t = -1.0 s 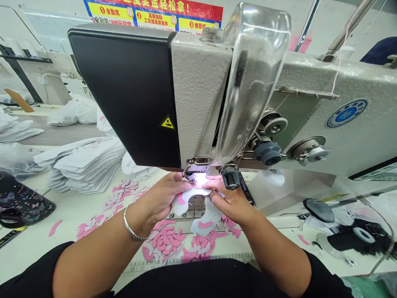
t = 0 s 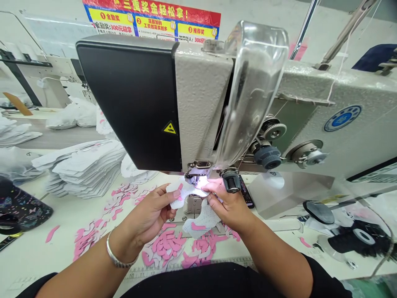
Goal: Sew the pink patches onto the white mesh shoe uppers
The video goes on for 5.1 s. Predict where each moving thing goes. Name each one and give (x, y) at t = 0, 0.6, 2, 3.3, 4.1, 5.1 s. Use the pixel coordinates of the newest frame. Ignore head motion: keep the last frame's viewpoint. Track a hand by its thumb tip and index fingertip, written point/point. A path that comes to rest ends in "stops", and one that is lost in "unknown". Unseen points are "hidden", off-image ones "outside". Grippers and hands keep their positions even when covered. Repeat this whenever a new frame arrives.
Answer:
white mesh shoe upper: (200, 199) (196, 210) (197, 224) (190, 220) (197, 193) (202, 193)
left hand: (182, 191)/(179, 192) (183, 175)/(176, 184) (196, 187)/(196, 187) (178, 207)/(169, 211) (148, 181)/(147, 183) (151, 193)/(145, 194)
right hand: (211, 195)/(202, 190) (207, 200)/(198, 189) (205, 199)/(197, 189) (204, 194)/(202, 186) (219, 202)/(213, 193) (229, 209)/(221, 205)

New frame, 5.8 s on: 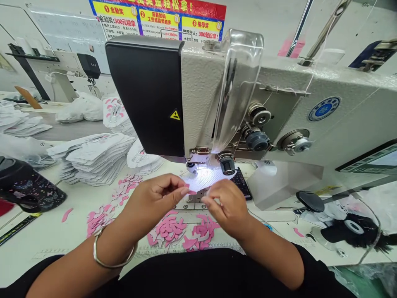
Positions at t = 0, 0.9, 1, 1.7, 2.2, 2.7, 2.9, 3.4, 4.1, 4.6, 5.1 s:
white mesh shoe upper: (208, 178) (197, 189) (196, 190) (195, 188) (194, 188) (195, 188) (195, 188) (197, 187) (195, 183) (194, 180) (196, 177)
curved pink patch: (192, 192) (197, 183) (198, 183) (197, 183) (197, 181) (199, 180) (198, 180) (199, 179) (200, 174) stops
left hand: (190, 188)/(184, 191) (196, 177)/(190, 182) (197, 177)/(190, 181) (197, 177)/(190, 176) (199, 177)/(197, 177) (199, 177)/(198, 176) (199, 178)/(195, 179) (199, 179)/(196, 180) (195, 175)/(189, 178) (186, 176)/(184, 179) (187, 173)/(184, 177)
right hand: (204, 198)/(205, 200) (207, 191)/(202, 185) (207, 191)/(200, 185) (208, 191)/(199, 184) (209, 187)/(200, 183) (210, 185)/(201, 183) (210, 184)/(202, 183) (211, 183)/(203, 184) (209, 184)/(203, 180) (207, 187)/(200, 180) (204, 194)/(198, 179)

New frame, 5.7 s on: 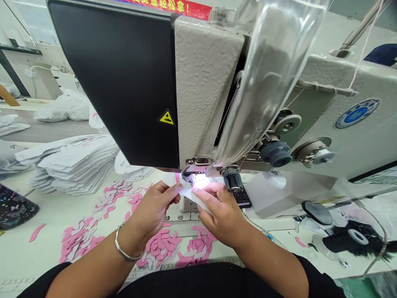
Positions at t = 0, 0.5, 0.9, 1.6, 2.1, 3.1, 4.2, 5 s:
white mesh shoe upper: (192, 189) (195, 186) (201, 187) (198, 191) (197, 188) (185, 198) (192, 226) (189, 218)
left hand: (182, 184)/(178, 191) (181, 187)/(178, 198) (181, 188)/(179, 200) (182, 191)/(181, 197) (176, 188)/(178, 194) (181, 211)/(182, 215) (168, 220)/(177, 221) (176, 247)/(191, 244)
right hand: (205, 204)/(194, 189) (200, 206)/(194, 189) (201, 207)/(191, 200) (200, 209)/(189, 203) (203, 210)/(192, 202) (209, 204)/(199, 194) (230, 223)/(206, 213) (208, 202)/(198, 193)

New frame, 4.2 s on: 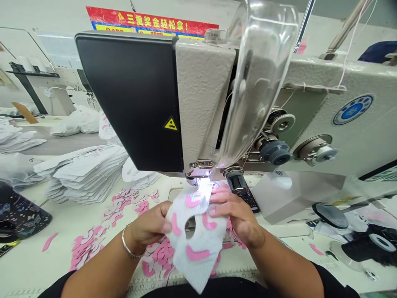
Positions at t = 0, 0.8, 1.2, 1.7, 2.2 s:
white mesh shoe upper: (198, 232) (196, 224) (198, 214) stops
left hand: (175, 226)/(183, 227) (184, 254)/(198, 251) (199, 234)/(207, 233) (201, 227)/(204, 232) (200, 225)/(204, 233)
right hand: (238, 227)/(212, 218) (214, 207)/(203, 197) (214, 207)/(203, 198) (217, 208)/(204, 199) (218, 207)/(204, 200)

